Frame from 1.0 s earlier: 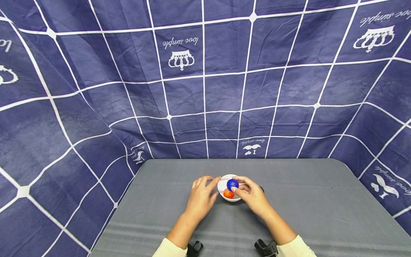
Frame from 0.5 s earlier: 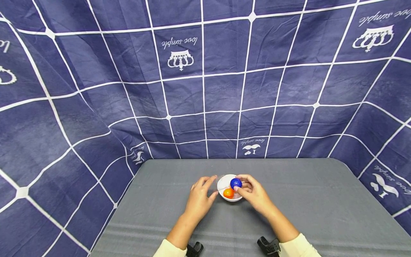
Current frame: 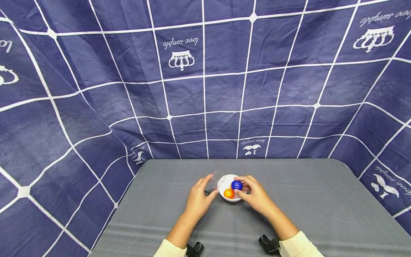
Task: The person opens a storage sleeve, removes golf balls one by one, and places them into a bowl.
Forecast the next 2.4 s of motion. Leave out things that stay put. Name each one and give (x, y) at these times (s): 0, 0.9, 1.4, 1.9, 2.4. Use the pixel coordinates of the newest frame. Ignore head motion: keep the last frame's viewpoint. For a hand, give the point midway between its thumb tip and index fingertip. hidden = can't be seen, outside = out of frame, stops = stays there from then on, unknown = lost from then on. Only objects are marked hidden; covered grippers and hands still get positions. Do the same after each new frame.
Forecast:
blue golf ball: (237, 186) (238, 191) (237, 193) stops

